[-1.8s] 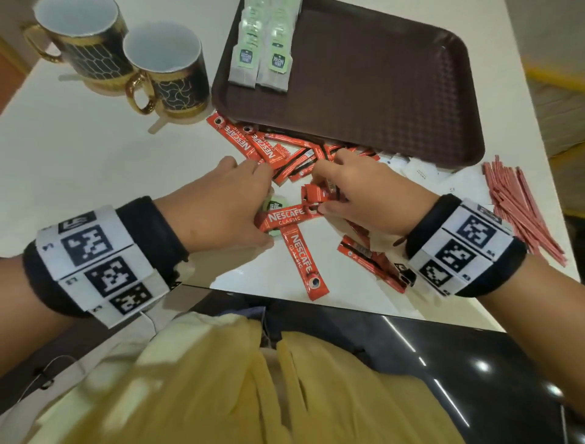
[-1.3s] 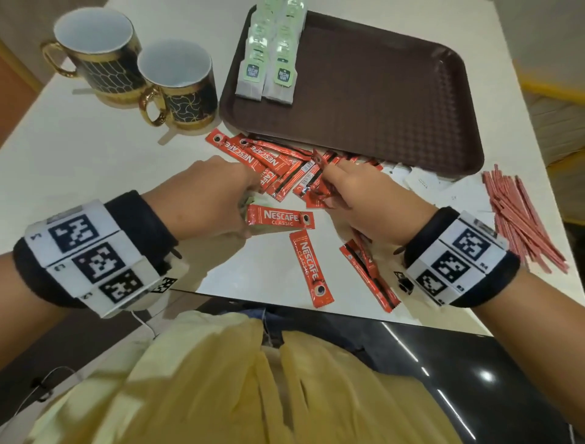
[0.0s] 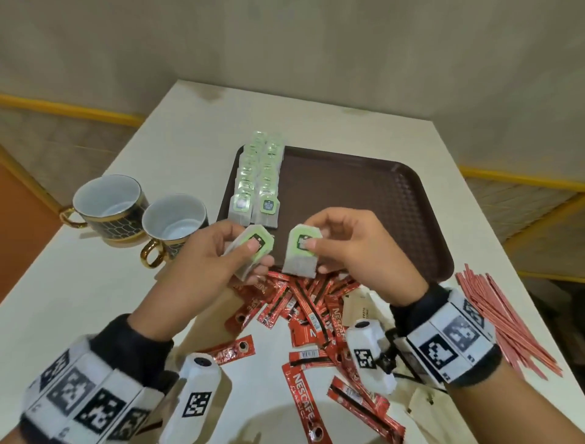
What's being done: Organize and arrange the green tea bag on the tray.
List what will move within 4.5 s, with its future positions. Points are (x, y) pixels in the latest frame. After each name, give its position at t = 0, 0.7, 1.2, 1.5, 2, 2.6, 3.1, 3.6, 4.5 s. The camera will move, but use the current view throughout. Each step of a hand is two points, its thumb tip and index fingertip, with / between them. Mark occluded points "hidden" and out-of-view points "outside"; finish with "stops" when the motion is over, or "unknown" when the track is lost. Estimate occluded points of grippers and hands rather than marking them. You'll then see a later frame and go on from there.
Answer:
green tea bag: (250, 248) (265, 243) (239, 215) (239, 208) (237, 210) (242, 210) (241, 216) (241, 221) (241, 221)
green tea bag: (301, 250) (276, 247) (245, 212) (265, 211) (264, 220) (265, 225) (264, 227) stops
left hand: (254, 242)/(261, 247) (283, 262)/(281, 229) (243, 272)/(238, 247) (242, 278)/(240, 256) (249, 249)/(252, 230) (254, 247)/(249, 219) (259, 206)/(254, 196) (242, 141)/(241, 132) (251, 156)/(256, 141)
right hand: (305, 242)/(302, 236) (277, 246)/(280, 236) (247, 212)/(248, 202) (247, 201)/(247, 191) (267, 216)/(270, 205) (272, 216)/(281, 204) (286, 188)/(288, 182) (279, 151)/(277, 147) (276, 157)/(275, 149)

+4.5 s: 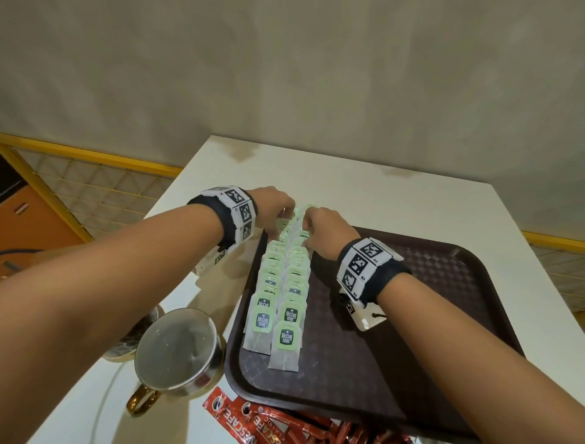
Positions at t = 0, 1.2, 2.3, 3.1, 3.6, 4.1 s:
green tea bag: (261, 330) (261, 330) (261, 330) (259, 329) (259, 322) (261, 316)
left hand: (279, 236)/(285, 216) (289, 242)/(291, 217) (285, 269)/(285, 236) (270, 309)/(276, 267) (263, 303)/(277, 267) (269, 297)/(282, 261)
right hand: (307, 239)/(306, 229) (296, 251)/(297, 238) (304, 267)/(316, 255) (281, 310)/(295, 270) (289, 304)/(295, 262) (290, 299)/(298, 260)

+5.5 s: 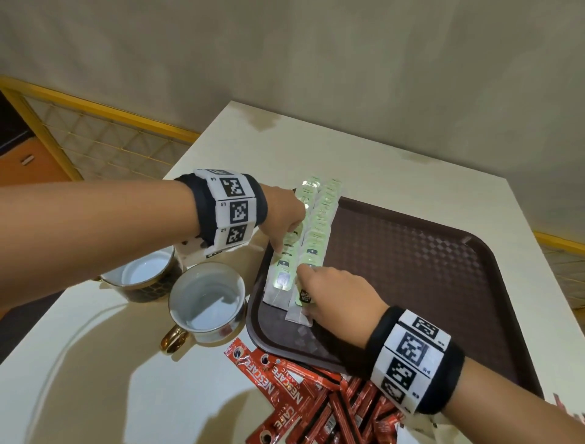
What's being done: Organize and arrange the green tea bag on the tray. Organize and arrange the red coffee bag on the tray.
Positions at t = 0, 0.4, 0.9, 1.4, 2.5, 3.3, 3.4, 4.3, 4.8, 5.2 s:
bunch of red coffee sachets: (315, 403) (315, 403) (315, 403) (315, 403) (301, 383) (305, 371) (307, 375) (288, 379) (307, 370) (358, 324)
left hand: (287, 249)/(283, 230) (288, 230)/(286, 212) (288, 196)/(291, 186) (300, 186)/(313, 174) outside (254, 434)/(265, 400) (258, 431)/(266, 401) outside/(239, 383) (202, 427)/(228, 369) (192, 423)/(213, 375)
right hand: (304, 301)/(303, 283) (294, 307)/(293, 282) (327, 226)/(327, 227) (332, 190)/(329, 192) outside/(332, 429) outside/(314, 423) outside/(317, 421) outside/(315, 416) outside/(329, 411) (351, 400)/(351, 382)

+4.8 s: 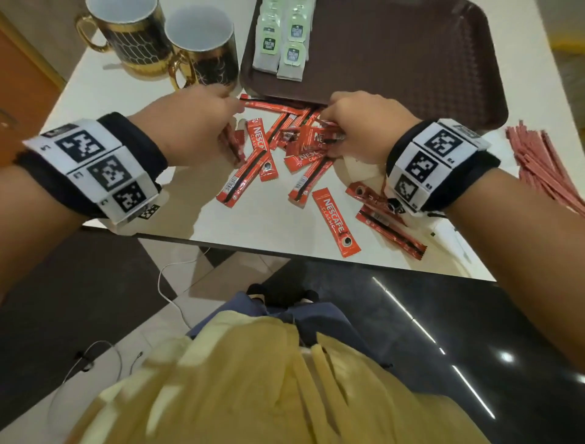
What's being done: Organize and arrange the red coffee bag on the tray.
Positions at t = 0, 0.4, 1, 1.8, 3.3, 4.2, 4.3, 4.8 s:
bunch of red coffee sachets: (306, 139) (345, 67) (383, 51) (318, 87) (277, 46) (239, 79) (240, 74) (242, 60)
left hand: (223, 150)/(234, 110) (214, 145)/(224, 118) (247, 138)/(249, 123) (373, 86)/(345, 99) outside/(314, 31) (255, 41)/(265, 47) (256, 32)/(262, 44) (259, 7)/(260, 26)
right hand: (325, 149)/(323, 131) (337, 86)/(337, 81) (359, 60)/(359, 55) (296, 125)/(279, 120) (361, 45)/(333, 61) (313, 178)/(308, 156) (311, 165)/(307, 158) (341, 16)/(327, 13)

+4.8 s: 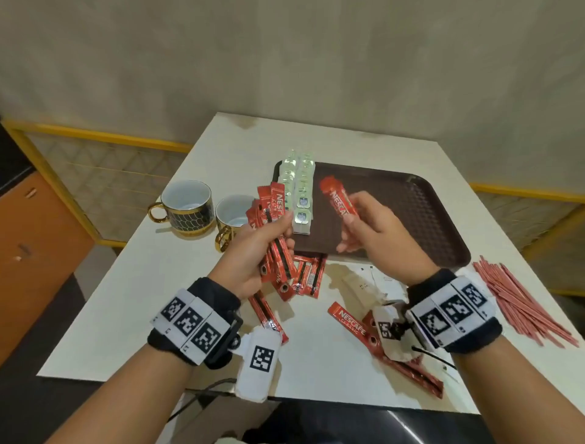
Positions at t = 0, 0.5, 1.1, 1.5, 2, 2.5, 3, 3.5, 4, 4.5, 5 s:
bunch of red coffee sachets: (273, 233) (324, 180) (342, 177) (320, 164) (303, 146) (322, 179) (308, 172) (310, 180) (314, 173) (307, 171) (305, 173)
red Nescafe sachet: hidden hidden (383, 169) (362, 156) (383, 157) (354, 135) (361, 144) (356, 178) (354, 174) (352, 171) (340, 185)
left hand: (294, 213)/(293, 221) (352, 166)/(349, 168) (362, 153)/(358, 155) (339, 144)/(337, 147) (323, 143)/(322, 129) (345, 173)/(348, 156) (333, 168)/(334, 175) (335, 180)/(336, 180) (346, 180)/(337, 180) (336, 173)/(329, 165) (334, 183)/(328, 174)
right hand: (345, 215)/(337, 214) (351, 192)/(334, 179) (392, 177)/(381, 169) (373, 164)/(363, 159) (384, 158)/(379, 162) (364, 147)/(356, 149) (373, 153)/(363, 150) (368, 167)/(371, 163) (363, 165)/(367, 153) (368, 166)/(366, 158) (347, 187)/(337, 175)

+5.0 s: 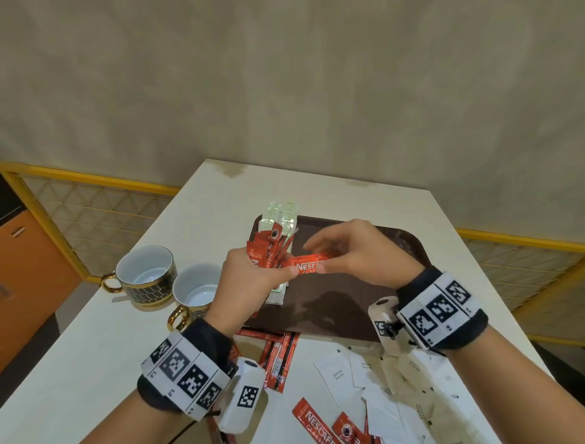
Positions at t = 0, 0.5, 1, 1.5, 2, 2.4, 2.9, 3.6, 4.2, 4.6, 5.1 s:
bunch of red coffee sachets: (268, 252) (271, 257) (276, 254) (276, 265) (290, 256) (292, 269) (292, 270) (297, 268) (291, 266) (297, 270) (272, 255)
red Nescafe sachet: (307, 264) (311, 221) stops
red Nescafe sachet: hidden hidden hidden hidden (303, 246) (321, 243) (334, 225) (329, 266) (320, 250) (327, 250) (318, 253)
left hand: (299, 263)/(293, 253) (298, 264)/(294, 256) (302, 258)/(299, 249) (299, 256)/(296, 255) (306, 241)/(316, 240) (313, 249)/(325, 248) (321, 259)/(324, 252) (324, 259)/(327, 260) (317, 251)/(318, 248) (317, 246)/(324, 245) (295, 237)/(294, 239)
right hand: (314, 267)/(304, 253) (325, 225)/(319, 219) (321, 223)/(314, 217) (320, 224)/(317, 214) (302, 227)/(297, 225) (326, 226)/(326, 223) (314, 228)/(322, 220) (320, 243)/(324, 244) (335, 235)/(324, 244) (325, 239)/(324, 227) (320, 266)/(322, 247)

